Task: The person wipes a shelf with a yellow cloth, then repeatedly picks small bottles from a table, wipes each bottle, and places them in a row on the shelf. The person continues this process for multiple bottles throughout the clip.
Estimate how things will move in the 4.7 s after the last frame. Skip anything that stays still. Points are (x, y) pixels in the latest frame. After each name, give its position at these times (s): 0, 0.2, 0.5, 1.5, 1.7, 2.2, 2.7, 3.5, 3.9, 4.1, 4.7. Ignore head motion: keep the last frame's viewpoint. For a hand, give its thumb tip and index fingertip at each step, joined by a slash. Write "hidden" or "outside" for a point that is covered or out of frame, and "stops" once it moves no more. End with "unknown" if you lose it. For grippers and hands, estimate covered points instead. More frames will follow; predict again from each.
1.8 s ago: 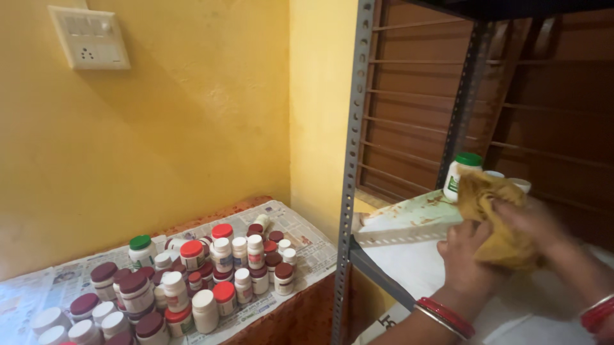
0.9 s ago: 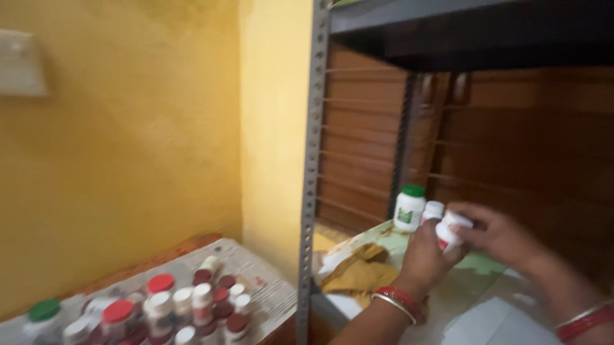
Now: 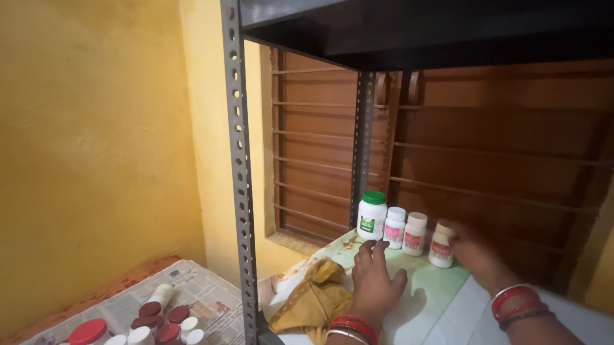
yellow cloth: (312, 302) (312, 302) (312, 302) (312, 302) (343, 322) (320, 276) outside outside outside outside (11, 298)
left hand: (403, 273)/(384, 241) (402, 272)/(382, 240) (403, 273)/(384, 242) (377, 259)/(371, 239) (340, 263)/(335, 243) (224, 303)/(218, 284) outside outside outside outside outside
right hand: (448, 242)/(442, 222) (446, 248)/(457, 220) (442, 254)/(462, 228) (382, 242)/(382, 230) (329, 300)/(319, 285) (314, 261)/(306, 246) (107, 321)/(112, 293) outside outside (3, 289)/(9, 277) (20, 281)/(23, 265)

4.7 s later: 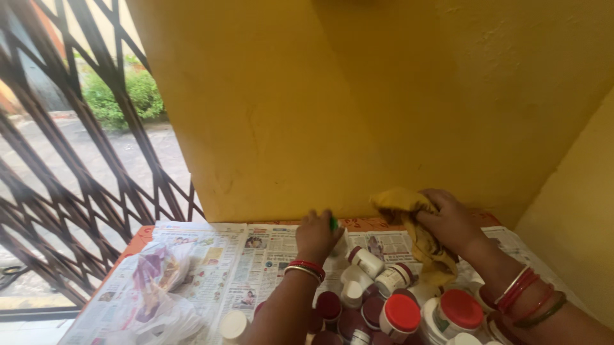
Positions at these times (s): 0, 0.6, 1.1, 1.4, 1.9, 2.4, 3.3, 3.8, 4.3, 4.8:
yellow cloth: (422, 235) (408, 230) (444, 326) outside hidden hidden hidden hidden hidden hidden
white jar with green lid: (335, 236) (370, 195) (468, 284) outside hidden hidden hidden hidden hidden hidden
left hand: (343, 227)/(328, 215) (384, 183)/(377, 175) (423, 273)/(411, 257) outside unknown
right hand: (417, 210)/(419, 191) (368, 248)/(384, 189) outside/(477, 329) unknown

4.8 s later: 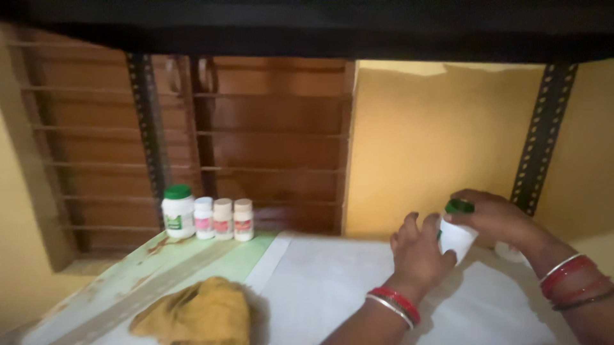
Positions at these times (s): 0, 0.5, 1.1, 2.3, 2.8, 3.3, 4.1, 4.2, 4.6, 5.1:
white jar with green lid: (457, 231) (482, 236) (478, 230) (490, 240) (514, 237) (515, 233) (528, 232) stops
white bottle with pink label: (508, 251) (508, 251) (513, 236) (447, 238) (447, 238) (447, 238) (483, 235) (490, 238) (488, 236) (502, 226)
left hand: (451, 255)/(433, 214) (436, 264)/(426, 234) (430, 270)/(424, 238) (427, 259)/(418, 230) (422, 259)/(414, 229) (421, 258)/(413, 229) (422, 257)/(412, 228) (422, 256)/(412, 227) (418, 254)/(410, 226) (410, 226)/(399, 195)
right hand: (448, 216)/(455, 199) (486, 226)/(474, 206) (515, 231)/(507, 214) (476, 221)/(484, 211) (511, 223)/(489, 208) (508, 224)/(508, 200) (478, 232)/(461, 214) (487, 232)/(470, 216) (488, 229)/(475, 209) (415, 231)/(406, 209)

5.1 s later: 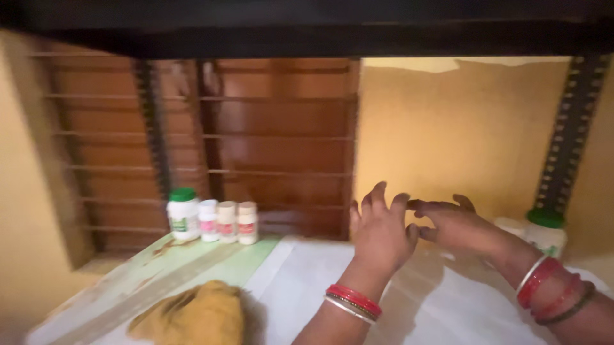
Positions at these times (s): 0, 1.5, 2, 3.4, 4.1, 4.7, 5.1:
yellow cloth: (192, 314) outside outside outside outside outside outside
right hand: (418, 235)/(410, 211) outside outside outside outside outside outside

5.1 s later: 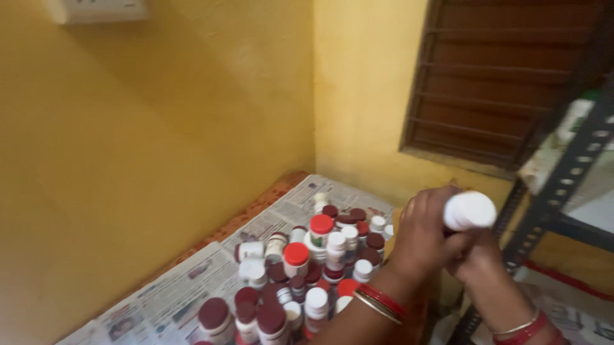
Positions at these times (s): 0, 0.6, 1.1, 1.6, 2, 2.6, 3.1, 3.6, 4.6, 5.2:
yellow cloth: (422, 259) outside outside outside outside outside outside outside outside (498, 209)
small white bottle with red label: (468, 213) outside outside outside outside outside outside outside outside hidden
left hand: (475, 231)/(456, 189) outside outside outside outside outside outside outside outside (462, 145)/(444, 133)
right hand: (468, 207)/(450, 206) outside outside outside outside outside outside outside outside (485, 145)/(470, 127)

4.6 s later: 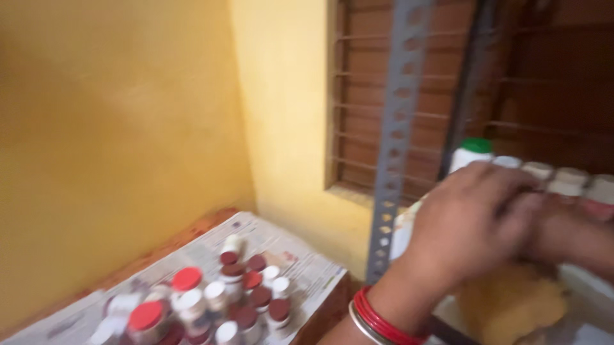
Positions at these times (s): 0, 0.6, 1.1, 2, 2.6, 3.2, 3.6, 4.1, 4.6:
yellow cloth: (508, 302) (280, 272) (226, 258) (260, 261) (257, 258) (263, 273) (242, 217) (260, 257) (259, 207)
small white bottle with blue label: (217, 300) (217, 300) hidden hidden hidden (237, 228) (229, 224) (216, 217) (221, 195)
left hand: (518, 202)/(510, 187) (256, 200)/(255, 185) (195, 209)/(193, 196) (237, 262)/(229, 258) (232, 257)/(223, 254) (237, 183)/(241, 203) (240, 183)/(242, 183) (262, 196)/(235, 180) (263, 207)/(236, 172)
right hand: (485, 232)/(472, 224) (269, 202)/(261, 181) (228, 279)/(230, 243) (268, 226)/(271, 215) (264, 224)/(270, 208) (254, 230)/(254, 207) (256, 243)/(261, 185) (262, 208)/(264, 204) (279, 166)/(287, 162)

